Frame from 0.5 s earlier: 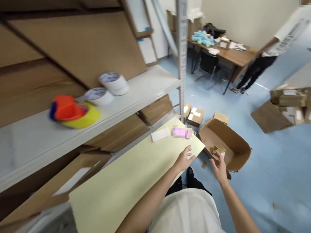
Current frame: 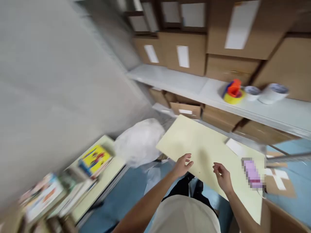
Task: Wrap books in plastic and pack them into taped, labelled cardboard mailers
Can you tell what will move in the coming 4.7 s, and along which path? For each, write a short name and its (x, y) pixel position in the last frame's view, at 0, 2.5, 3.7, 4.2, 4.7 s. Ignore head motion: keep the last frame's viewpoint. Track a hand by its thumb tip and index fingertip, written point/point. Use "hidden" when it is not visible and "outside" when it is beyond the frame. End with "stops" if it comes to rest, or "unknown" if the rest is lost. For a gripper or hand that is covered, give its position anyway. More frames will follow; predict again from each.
yellow book with blue spine: (95, 161) (73, 166) (128, 152) (164, 145) (166, 137)
right hand: (213, 166)/(212, 165) (99, 162)/(102, 160) (151, 153)/(160, 145) (187, 139)/(190, 139) (194, 133)/(196, 135)

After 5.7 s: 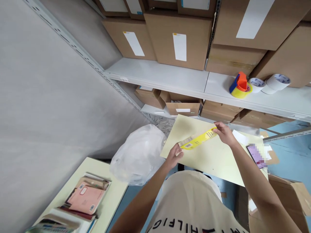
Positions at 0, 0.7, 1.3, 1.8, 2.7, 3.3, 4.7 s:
yellow book with blue spine: (197, 139) (203, 141) (205, 143) (207, 146) (206, 139) (193, 136) (180, 124)
left hand: (182, 149)/(186, 145) (186, 149)/(186, 147) (186, 152)/(188, 149) (190, 153)/(190, 151) (190, 147)/(191, 146) (185, 147)/(182, 142) (173, 137)/(174, 132)
right hand: (211, 128)/(211, 127) (217, 133)/(214, 128) (219, 132)/(217, 127) (220, 131)/(217, 128) (221, 137)/(218, 133) (198, 144)/(200, 137) (185, 139)/(189, 134)

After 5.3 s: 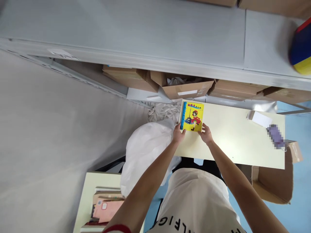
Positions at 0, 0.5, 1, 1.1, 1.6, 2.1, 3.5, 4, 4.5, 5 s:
orange and blue tape dispenser with yellow tape: (302, 49) (302, 49) (302, 49) (302, 49) (305, 49) outside (254, 136) stops
left hand: (185, 129)/(182, 122) (189, 132)/(187, 128) (232, 127)/(229, 120) (242, 123)/(240, 114) outside/(306, 44) outside (255, 141)/(249, 135) (251, 146)/(243, 139) (225, 149)/(220, 145) (194, 189)/(191, 182)
right hand: (198, 130)/(201, 123) (215, 141)/(214, 137) (259, 132)/(253, 125) (270, 127)/(262, 120) outside outside (256, 145)/(255, 137) (260, 145)/(260, 140) (248, 148)/(243, 143) (205, 176)/(203, 168)

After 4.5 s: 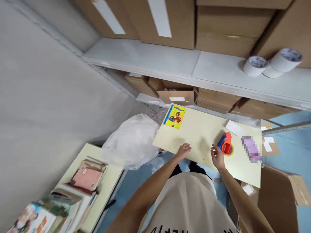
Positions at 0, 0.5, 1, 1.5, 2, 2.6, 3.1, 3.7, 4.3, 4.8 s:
translucent white plastic wrapping sheet: hidden hidden hidden hidden (96, 160) (61, 185) outside hidden (117, 166) (157, 142)
left hand: (192, 148)/(191, 146) (151, 174)/(152, 168) (122, 183)/(124, 178) (122, 159)/(126, 158) (121, 161)/(105, 152) (111, 158)/(111, 148) (77, 166)/(54, 151) (24, 162)/(37, 152) (90, 152)/(99, 145) (133, 129)/(135, 130)
right hand: (212, 150)/(212, 146) (163, 163)/(166, 159) (129, 165)/(136, 162) (134, 169)/(130, 167) (105, 155)/(108, 148) (56, 189)/(66, 174) outside unknown

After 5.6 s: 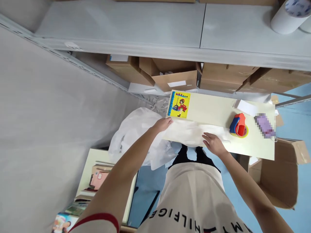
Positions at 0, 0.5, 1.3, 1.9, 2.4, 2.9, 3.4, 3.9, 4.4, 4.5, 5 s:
yellow book with blue spine: (179, 105) (179, 105) (179, 105) (179, 105) (181, 105) (198, 120) (214, 136) (214, 135) (216, 136) (216, 137) (215, 129)
translucent white plastic wrapping sheet: (190, 133) (187, 132) (191, 132) (184, 130) (184, 130) (184, 130) (184, 130) (184, 130) (183, 130) (183, 130) (186, 123)
left hand: (172, 121)/(171, 123) (160, 123)/(164, 121) (183, 137)/(182, 127) (178, 125)/(175, 116) (173, 110)/(174, 110) (187, 126)/(190, 123) (206, 142)/(206, 140) (205, 143)/(208, 135) (205, 144)/(207, 136) (206, 143)/(209, 136) (215, 132)/(216, 130)
right hand: (205, 141)/(200, 137) (211, 140)/(210, 134) (213, 142)/(218, 133) (199, 128)/(204, 122) (182, 110)/(184, 109) (206, 128)/(207, 125) (220, 143)/(221, 140) (219, 143)/(228, 137) (222, 142)/(226, 140) (222, 142)/(227, 141) (210, 137)/(214, 134)

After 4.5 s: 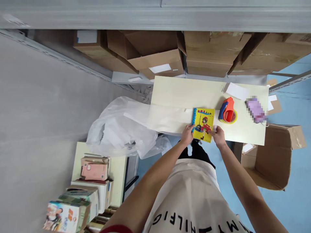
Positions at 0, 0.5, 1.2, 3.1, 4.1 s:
yellow book with blue spine: (203, 125) (199, 116) (190, 115) (186, 115) (173, 113)
translucent white plastic wrapping sheet: (168, 119) (167, 111) (166, 112) (184, 115) (174, 113)
left hand: (193, 132)/(196, 124) (198, 119)/(200, 117) (181, 119)/(181, 115) (179, 120)/(178, 116) (162, 111)/(163, 111)
right hand: (207, 129)/(213, 128) (193, 125)/(198, 121) (182, 126)/(183, 119) (187, 118)/(191, 118) (177, 121)/(181, 117)

